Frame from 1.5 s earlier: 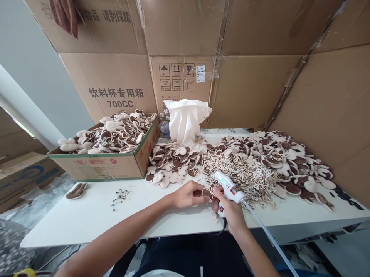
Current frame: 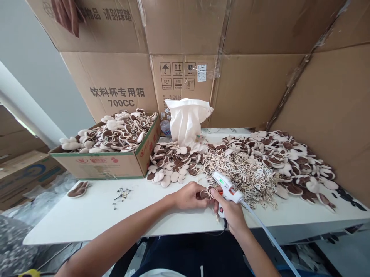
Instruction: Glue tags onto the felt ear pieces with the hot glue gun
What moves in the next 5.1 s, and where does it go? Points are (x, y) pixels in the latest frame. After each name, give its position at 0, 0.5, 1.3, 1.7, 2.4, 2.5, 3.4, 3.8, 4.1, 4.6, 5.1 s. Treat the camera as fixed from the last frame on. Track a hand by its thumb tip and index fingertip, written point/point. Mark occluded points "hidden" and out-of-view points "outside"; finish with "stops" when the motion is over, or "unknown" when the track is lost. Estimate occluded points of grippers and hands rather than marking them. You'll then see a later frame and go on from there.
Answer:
left hand: (207, 203)/(208, 208) (212, 206)/(211, 208) (214, 203)/(216, 211) (212, 205)/(214, 209) (211, 209)/(207, 210) stops

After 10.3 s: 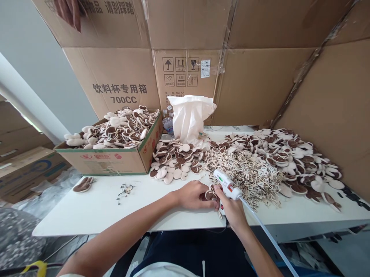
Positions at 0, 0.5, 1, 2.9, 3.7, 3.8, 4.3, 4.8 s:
left hand: (218, 207)/(210, 205) (218, 207)/(209, 204) (218, 207)/(210, 204) (215, 204)/(214, 208) (217, 200)/(212, 206) (216, 199)/(210, 205) (218, 207)/(211, 205) (217, 200)/(207, 205)

